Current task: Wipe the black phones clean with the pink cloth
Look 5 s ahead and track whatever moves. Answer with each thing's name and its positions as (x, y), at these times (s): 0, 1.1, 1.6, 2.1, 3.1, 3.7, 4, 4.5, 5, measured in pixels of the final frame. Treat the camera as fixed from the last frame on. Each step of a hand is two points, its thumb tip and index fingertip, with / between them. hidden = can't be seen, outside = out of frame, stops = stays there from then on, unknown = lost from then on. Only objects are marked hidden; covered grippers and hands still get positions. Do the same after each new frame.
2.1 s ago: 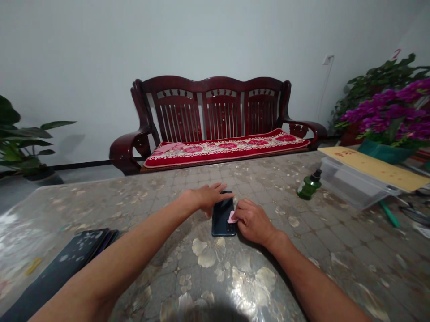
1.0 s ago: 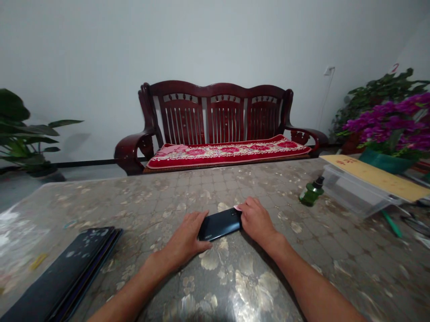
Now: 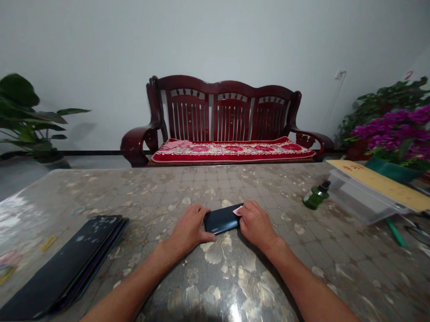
small pink cloth: (238, 211) (220, 209) (217, 222) (227, 220) (239, 212) (241, 213) (236, 216) stops
right hand: (246, 216)/(237, 215) (225, 214)/(217, 214) (223, 228)/(215, 228) (237, 224)/(225, 223) (247, 218)/(237, 215) stops

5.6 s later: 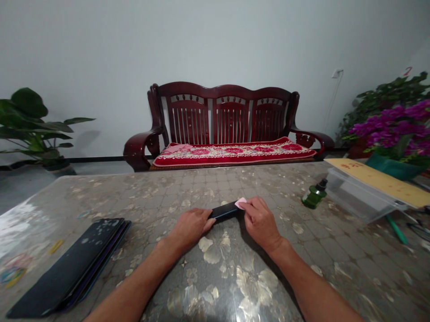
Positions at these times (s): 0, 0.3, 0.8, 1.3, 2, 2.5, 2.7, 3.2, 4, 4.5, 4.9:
small pink cloth: (241, 203) (224, 209) (228, 203) (242, 197) (245, 204) (241, 205) (237, 208) (237, 212) (232, 213) stops
left hand: (213, 219)/(211, 217) (213, 217)/(210, 217) (212, 213)/(208, 217) (211, 212)/(210, 215) (214, 224)/(213, 216) (212, 230)/(213, 216) (212, 229)/(213, 215) (211, 230)/(213, 208) (211, 230)/(211, 204) stops
right hand: (248, 210)/(237, 206) (231, 217)/(220, 212) (235, 212)/(224, 206) (249, 206)/(237, 198) (251, 209)/(240, 207) (247, 208)/(239, 209) (243, 210)/(236, 211) (242, 213)/(236, 215) (240, 214)/(230, 216) (236, 212)/(227, 213) (236, 213)/(226, 214)

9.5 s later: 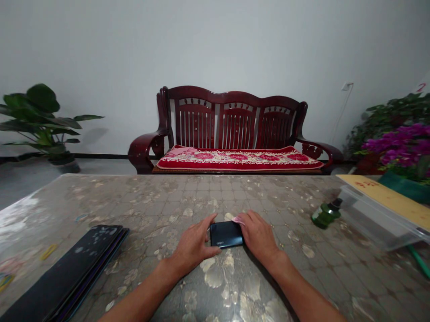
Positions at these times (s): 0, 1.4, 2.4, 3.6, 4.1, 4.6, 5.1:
small pink cloth: (237, 220) (245, 216) (222, 230) (217, 228) (217, 233) (218, 234) (221, 233)
right hand: (240, 222)/(235, 223) (252, 217)/(245, 219) (230, 230)/(222, 232) (228, 230)/(220, 233) (228, 233)/(219, 236) (227, 234)/(220, 237) (229, 231)/(222, 234)

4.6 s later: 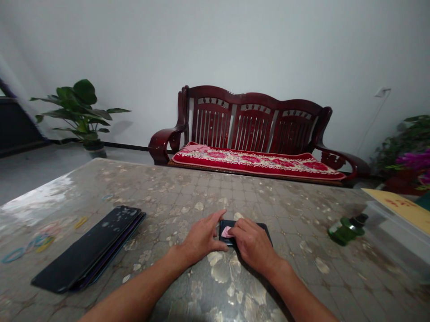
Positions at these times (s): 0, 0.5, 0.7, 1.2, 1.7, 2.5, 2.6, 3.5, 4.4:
small pink cloth: (227, 232) (230, 231) (236, 225) (233, 230) (229, 233) (236, 226) (236, 226) (241, 223) (234, 230)
left hand: (225, 249)/(225, 211) (225, 251)/(226, 212) (226, 251)/(226, 213) (225, 250)/(226, 212) (225, 249)/(226, 213) (221, 239)/(225, 210) (216, 234)/(225, 211) (215, 230)/(221, 208) (217, 229)/(222, 210)
right hand: (236, 232)/(229, 235) (239, 230)/(231, 232) (243, 227)/(236, 229) (242, 231)/(234, 233) (238, 233)/(232, 235) (244, 227)/(237, 228) (244, 227)/(236, 228) (247, 226)/(238, 227) (243, 231)/(235, 233)

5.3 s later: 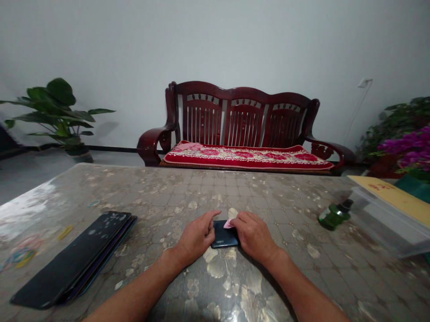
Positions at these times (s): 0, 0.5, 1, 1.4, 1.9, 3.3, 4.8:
dark blue-black phone: (230, 234) (230, 233) (230, 233) (227, 233) (236, 230) (234, 230) (240, 221)
small pink cloth: (228, 224) (235, 218) (234, 218) (225, 217) (217, 225) (240, 234) (233, 228)
left hand: (210, 229)/(220, 214) (224, 245)/(223, 217) (219, 250)/(223, 213) (221, 252)/(221, 212) (222, 253)/(222, 210) (223, 248)/(222, 217) (225, 231)/(223, 226)
right hand: (237, 225)/(229, 226) (242, 221)/(234, 222) (241, 220)/(233, 221) (231, 220)/(225, 222) (224, 228)/(220, 230) (250, 238)/(240, 237) (244, 234)/(235, 232)

